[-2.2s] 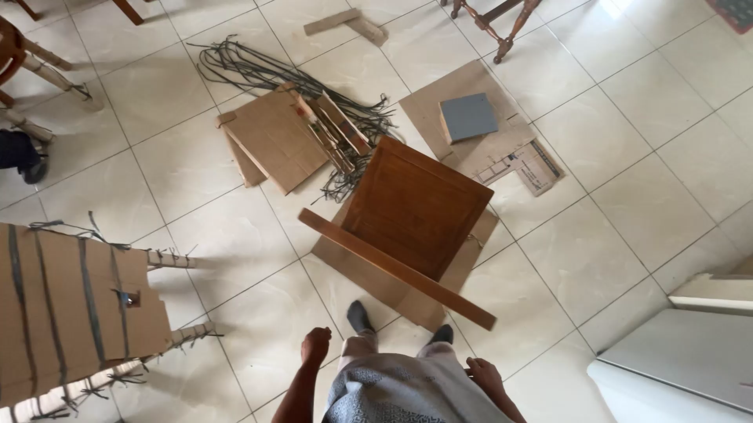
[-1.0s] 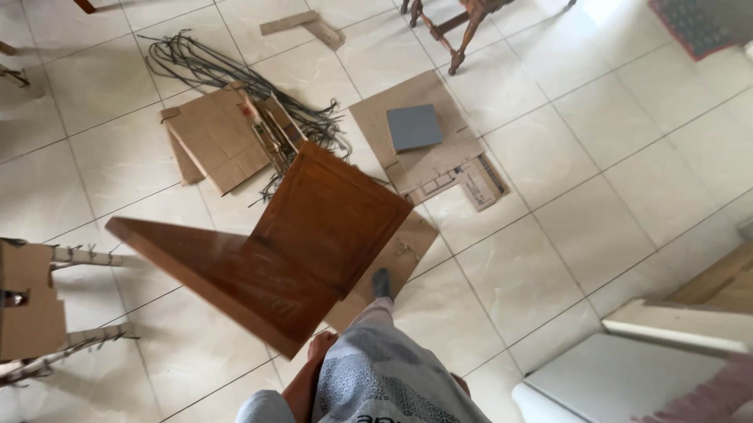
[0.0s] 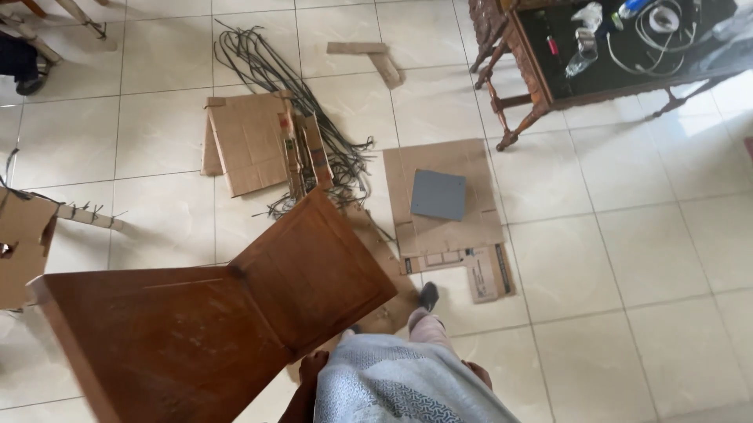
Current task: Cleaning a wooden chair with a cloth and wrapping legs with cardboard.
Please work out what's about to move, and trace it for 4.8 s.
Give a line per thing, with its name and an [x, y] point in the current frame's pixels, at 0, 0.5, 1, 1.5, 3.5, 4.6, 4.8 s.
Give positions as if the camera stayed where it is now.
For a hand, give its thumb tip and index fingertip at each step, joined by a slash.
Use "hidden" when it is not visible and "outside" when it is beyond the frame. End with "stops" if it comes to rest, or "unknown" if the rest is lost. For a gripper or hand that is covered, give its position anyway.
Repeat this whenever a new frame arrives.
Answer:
left hand: [324, 352]/[329, 358] [389, 289]/[386, 294] [396, 270]/[393, 279] [386, 206]/[387, 214] [430, 211]/[432, 215] [406, 200]/[401, 201] [407, 189]/[406, 191]
right hand: [463, 364]/[460, 366] [520, 305]/[514, 313] [495, 253]/[492, 256] [494, 169]/[491, 176] [403, 178]/[407, 174] [391, 195]/[387, 207] [386, 195]/[381, 197]

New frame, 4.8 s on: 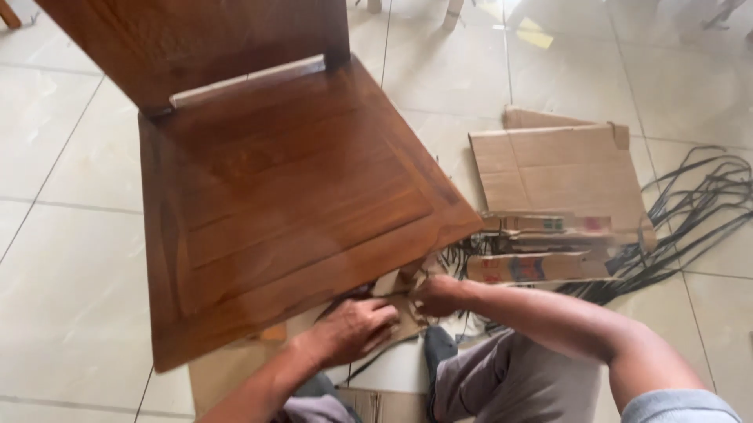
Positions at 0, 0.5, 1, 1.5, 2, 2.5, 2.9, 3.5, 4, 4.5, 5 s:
dark purple folded cloth: hidden hidden hidden hidden [366, 314] [409, 213] [416, 194] [394, 210] [385, 216] [401, 212] [397, 208]
left hand: [394, 330]/[389, 325] [359, 264]/[357, 250] [355, 240]/[353, 226] [348, 245]/[346, 232] [351, 262]/[348, 251] [344, 256]/[341, 241] [351, 256]/[348, 240] [342, 260]/[327, 219] stops
right hand: [422, 309]/[421, 301] [398, 285]/[388, 279] [350, 259]/[346, 247] [336, 263]/[334, 254] [348, 318]/[352, 310] [420, 211]/[415, 191] [387, 236]/[378, 190] [371, 246]/[354, 222] [361, 268]/[349, 223] [375, 264]/[369, 210] [367, 255]/[370, 202]

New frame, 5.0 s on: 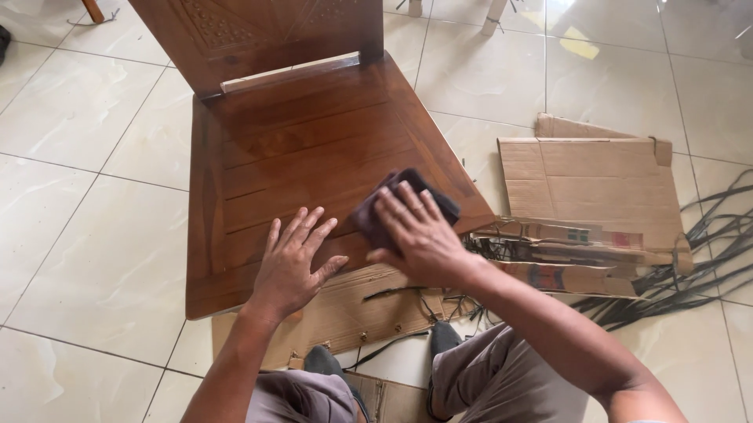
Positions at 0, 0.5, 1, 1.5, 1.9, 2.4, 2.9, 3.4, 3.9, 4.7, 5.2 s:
dark purple folded cloth: [404, 210] [415, 186] [402, 165] [396, 192] [326, 220] [333, 170] [285, 219] [313, 158] [213, 214] [388, 181] [387, 206]
left hand: [346, 261]/[335, 222] [346, 251]/[335, 217] [335, 266]/[327, 231] [308, 274]/[306, 245] [299, 280]/[292, 246] [294, 261]/[292, 239] [247, 234]/[240, 216] [284, 256]/[269, 222] [203, 251]/[199, 245] [327, 264]/[315, 223] [350, 271]/[341, 227]
right hand: [372, 258]/[377, 203] [379, 221]/[391, 174] [364, 186]/[379, 150] [373, 224]/[373, 182] [313, 267]/[305, 214] [301, 209]/[308, 163] [264, 278]/[257, 236] [279, 192]/[291, 152] [217, 259]/[184, 226] [365, 215]/[366, 173] [365, 252]/[360, 202]

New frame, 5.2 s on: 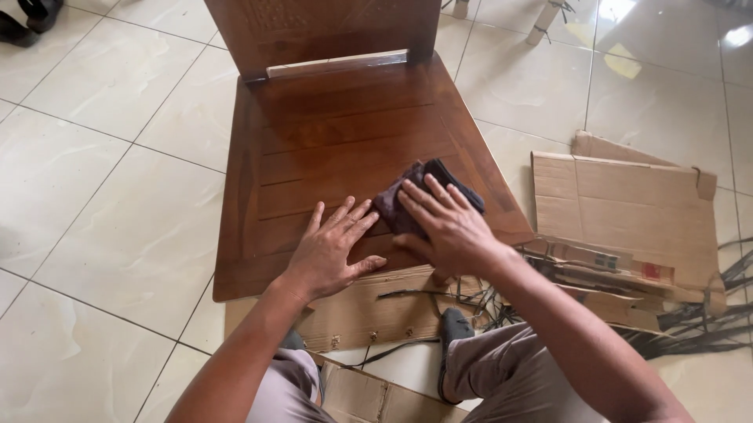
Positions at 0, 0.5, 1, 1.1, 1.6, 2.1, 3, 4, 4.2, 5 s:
dark purple folded cloth: [427, 200] [427, 201] [421, 220] [419, 215] [407, 211] [422, 249] [410, 135] [372, 122] [343, 124] [327, 122]
left hand: [383, 261]/[377, 216] [352, 276]/[380, 219] [311, 259]/[344, 211] [305, 257]/[334, 209] [301, 244]/[325, 205] [317, 279]/[339, 244] [342, 220]/[341, 191] [331, 183]/[314, 151] [331, 182]/[313, 150] [309, 169]/[293, 151]
right hand: [399, 244]/[399, 193] [395, 249]/[400, 196] [404, 295]/[392, 214] [402, 256]/[388, 209] [405, 229]/[375, 206] [419, 266]/[393, 246] [384, 181]/[385, 132] [353, 167]/[348, 124] [327, 169]/[321, 128] [311, 163]/[309, 123]

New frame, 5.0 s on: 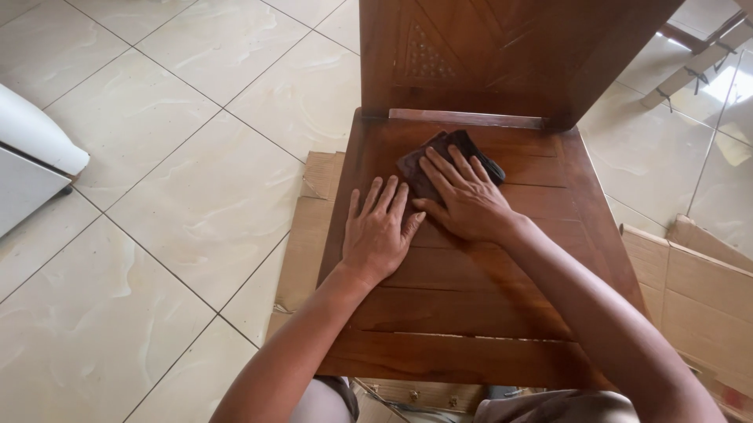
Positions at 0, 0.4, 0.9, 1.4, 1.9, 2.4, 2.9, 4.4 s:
dark purple folded cloth: [448, 165] [451, 136] [367, 160] [432, 181] [499, 146] [456, 137] [413, 145] [586, 167]
left hand: [423, 215]/[405, 186] [423, 217]/[407, 185] [426, 213]/[405, 166] [439, 237]/[429, 186] [436, 247]/[420, 203] [436, 240]/[420, 199] [429, 229]/[418, 209] [437, 246]/[429, 211]
right hand: [421, 203]/[426, 158] [414, 156]/[431, 123] [352, 208]/[339, 167] [401, 238]/[393, 203] [452, 155]/[476, 128] [420, 153]/[433, 125] [387, 174]/[387, 141] [545, 161]/[576, 142]

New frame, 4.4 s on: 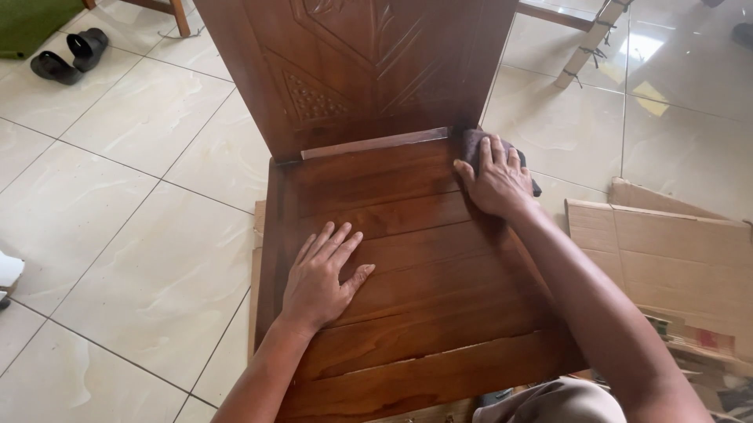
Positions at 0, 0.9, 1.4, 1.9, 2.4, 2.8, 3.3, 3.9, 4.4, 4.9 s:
dark purple folded cloth: [499, 161] [506, 185] [438, 202] [463, 195] [393, 213] [452, 199] [531, 248] [497, 313] [323, 319] [381, 233]
left hand: [372, 267]/[360, 235] [369, 271]/[359, 237] [367, 268]/[359, 238] [364, 264]/[357, 236] [353, 251]/[349, 230] [360, 256]/[352, 234] [364, 290]/[356, 260] [321, 341]/[314, 308] [283, 317]/[280, 295] [344, 286]/[336, 259]
right hand: [461, 163]/[486, 140] [479, 208]/[493, 173] [402, 236]/[413, 191] [425, 230]/[435, 184] [365, 256]/[366, 209] [416, 230]/[426, 188] [489, 277]/[502, 232] [460, 363]/[465, 297] [288, 394]/[279, 335] [352, 268]/[354, 225]

